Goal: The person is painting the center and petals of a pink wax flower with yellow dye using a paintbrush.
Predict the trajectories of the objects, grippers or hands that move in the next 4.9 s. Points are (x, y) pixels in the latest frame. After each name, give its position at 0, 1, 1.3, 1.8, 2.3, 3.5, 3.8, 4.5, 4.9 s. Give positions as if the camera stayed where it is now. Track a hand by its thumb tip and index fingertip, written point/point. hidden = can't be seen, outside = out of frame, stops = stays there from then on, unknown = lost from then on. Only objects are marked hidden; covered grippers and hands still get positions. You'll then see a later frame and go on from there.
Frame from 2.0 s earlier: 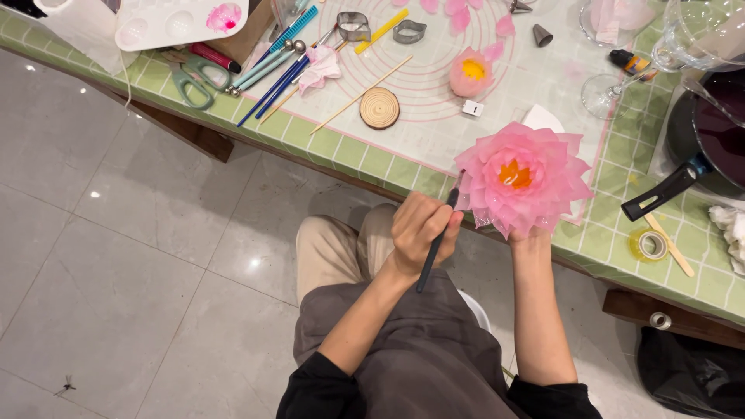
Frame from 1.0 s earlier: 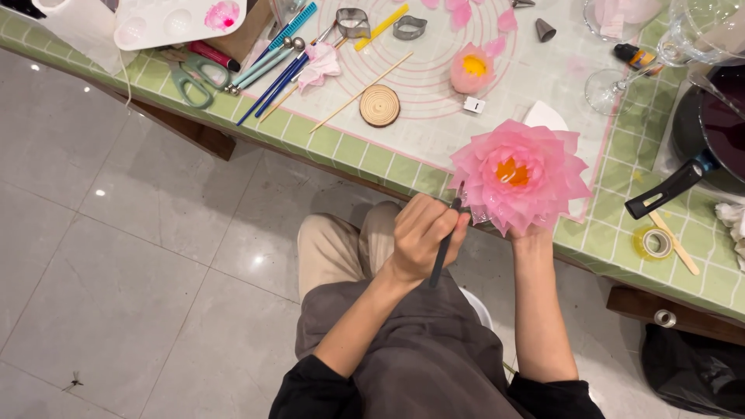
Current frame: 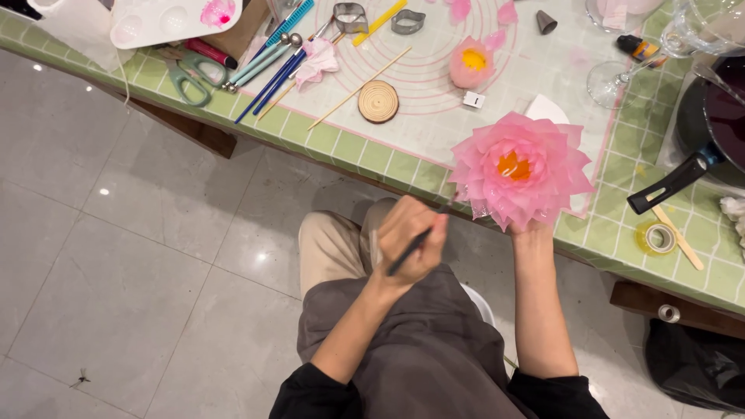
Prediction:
large pink wax flower: (519, 170) (513, 173) (504, 175) (505, 177) (505, 182) (542, 164) (540, 158) (552, 178) (549, 174)
black paintbrush: (416, 244) (424, 239) (445, 232) (439, 228) (456, 179) (369, 185) (393, 196) (395, 210) (381, 185)
left hand: (444, 214)/(435, 221) (452, 223)/(445, 228) (471, 222)/(464, 229) (466, 213)/(461, 221) (479, 174)/(475, 186) (370, 177)/(378, 173) (399, 190)/(411, 185) (402, 204)/(418, 203) (374, 181)/(392, 180)
right hand: (548, 153)/(526, 137) (552, 156)/(517, 137) (530, 163)/(516, 143) (516, 159)/(506, 136) (511, 157)/(498, 134) (566, 149)/(534, 119) (566, 142)/(532, 106) (559, 149)/(536, 124) (547, 146)/(522, 124)

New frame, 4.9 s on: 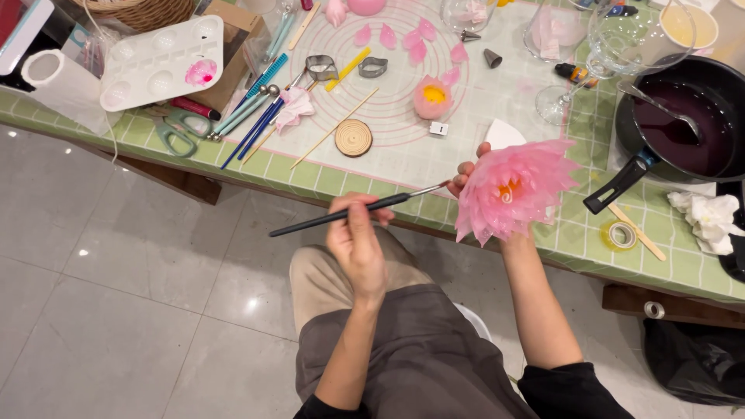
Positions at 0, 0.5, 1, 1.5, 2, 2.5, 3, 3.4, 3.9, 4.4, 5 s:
large pink wax flower: (513, 190) (525, 200) (540, 203) (544, 207) (539, 208) (530, 214) (520, 218) (505, 212) (491, 199) (473, 198) (463, 203)
black paintbrush: (359, 209) (378, 227) (399, 235) (401, 230) (413, 281) (404, 241) (404, 201) (398, 205) (386, 166) (372, 100) (400, 89)
left hand: (351, 206)/(368, 204) (383, 221)/(402, 222) (408, 227)/(421, 229) (404, 224)/(418, 227) (440, 275)/(448, 269) (440, 232)/(447, 233) (423, 197)/(432, 198) (428, 203)/(430, 204) (411, 162)/(412, 163) (392, 105)/(401, 120) (424, 102)/(427, 118)
right hand: (509, 165)/(484, 147) (539, 161)/(505, 162) (558, 165)/(535, 174) (565, 168)/(542, 176) (555, 169)/(531, 178) (546, 180)/(509, 185) (534, 182)/(491, 192) (516, 172)/(470, 179) (485, 168)/(462, 166) (482, 165)/(465, 161) (471, 166)/(451, 170)

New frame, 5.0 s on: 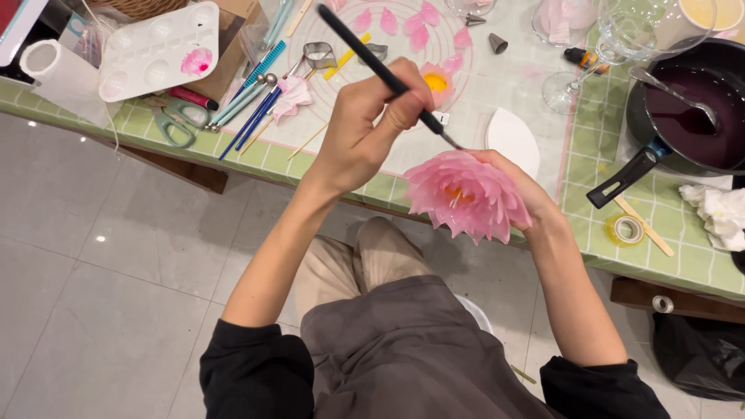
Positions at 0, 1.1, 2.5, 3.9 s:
large pink wax flower: (467, 194) (460, 191) (522, 94) (494, 117)
black paintbrush: (390, 79) (450, 100) (536, 110) (457, 221)
left hand: (414, 93)/(420, 109) (477, 126)/(458, 132) (562, 120)/(553, 112) (510, 207)/(493, 182)
right hand: (475, 155)/(455, 160) (478, 149)/(453, 146) (517, 146)/(534, 111) (534, 133)/(507, 113)

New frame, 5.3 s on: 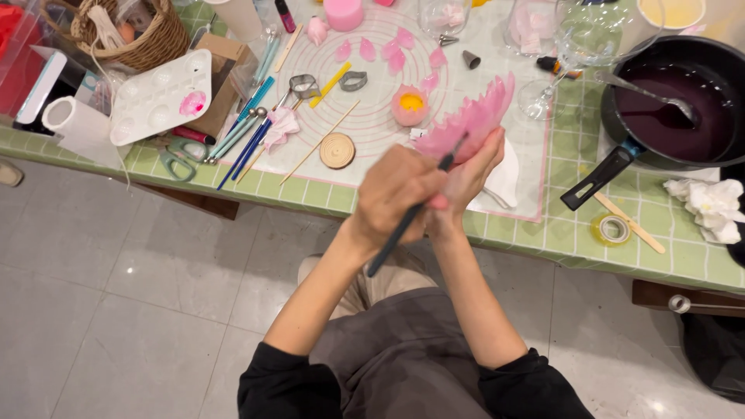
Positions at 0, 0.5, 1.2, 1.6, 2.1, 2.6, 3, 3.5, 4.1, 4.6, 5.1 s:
large pink wax flower: (469, 125) (467, 134) (460, 132) (459, 130) (468, 133) (476, 131) (479, 131) (477, 125) (493, 115) (507, 95) (493, 106)
black paintbrush: (416, 208) (402, 212) (361, 234) (397, 231) (428, 227) (378, 184) (388, 182) (431, 225) (473, 209) (504, 155) (560, 133)
left hand: (445, 185)/(435, 173) (442, 195)/(432, 179) (402, 200)/(390, 185) (428, 207)/(417, 192) (459, 216)/(450, 197) (410, 177)/(407, 165) (432, 181)/(424, 169) (467, 208)/(455, 190) (506, 201)/(487, 182) (515, 159)/(500, 140) (559, 146)/(546, 113)
right hand: (498, 140)/(492, 126) (506, 143)/(484, 123) (505, 131)/(473, 105) (503, 129)/(474, 103) (509, 139)/(476, 129) (511, 148)/(511, 118) (509, 149)/(510, 119) (503, 156)/(507, 120) (505, 153)/(513, 124) (497, 160)/(506, 134) (478, 155)/(490, 130)

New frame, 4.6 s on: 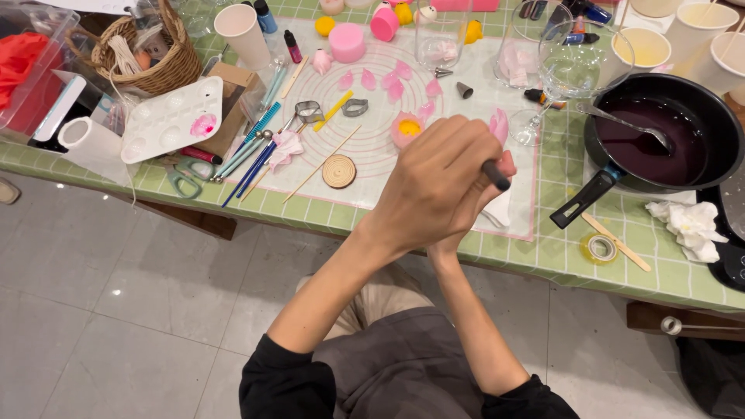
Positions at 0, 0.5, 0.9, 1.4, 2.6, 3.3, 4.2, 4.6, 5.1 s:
large pink wax flower: (498, 126) (486, 134) (476, 141) (463, 150) (445, 154) stops
black paintbrush: (495, 175) (543, 156) (531, 109) (390, 192) (423, 263) (397, 239) (394, 229) (399, 238) (194, 159)
left hand: (505, 179)/(492, 160) (543, 168)/(531, 139) (536, 143)/(526, 117) (413, 189)/(408, 181) (438, 251)/(427, 236) (419, 233)/(408, 215) (417, 223)/(408, 205) (424, 229)/(414, 208) (213, 137)/(222, 136)
right hand: (490, 184)/(498, 160) (472, 178)/(483, 156) (481, 164)/(467, 139) (480, 156)/(447, 144) (485, 156)/(448, 135) (476, 153)/(439, 136) stops

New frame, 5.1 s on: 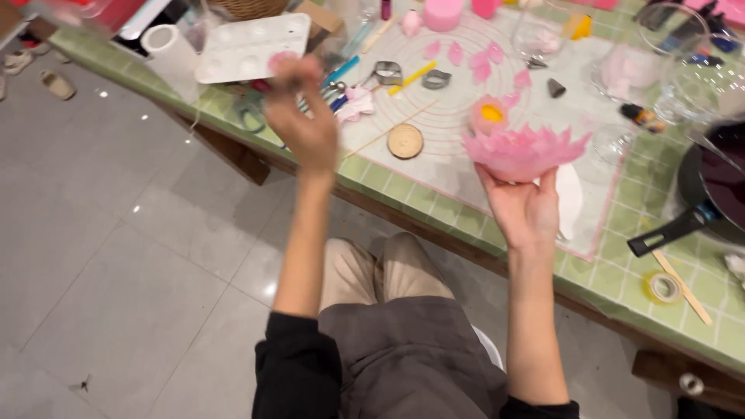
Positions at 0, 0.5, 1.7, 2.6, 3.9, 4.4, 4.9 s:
black paintbrush: (285, 87) (246, 42) (460, 216) (482, 233) (461, 241) (455, 265) (479, 268)
left hand: (310, 69)/(319, 70) (255, 36)/(254, 42) (496, 213)/(489, 196) (508, 224)/(507, 206) (500, 238)/(489, 213) (490, 262)/(476, 241) (507, 259)/(493, 241)
right hand: (559, 157)/(525, 128) (559, 158)/(523, 128) (566, 161)/(529, 132) (565, 163)/(528, 131) (554, 154)/(522, 125) (535, 159)/(496, 139) (531, 160)/(483, 146)

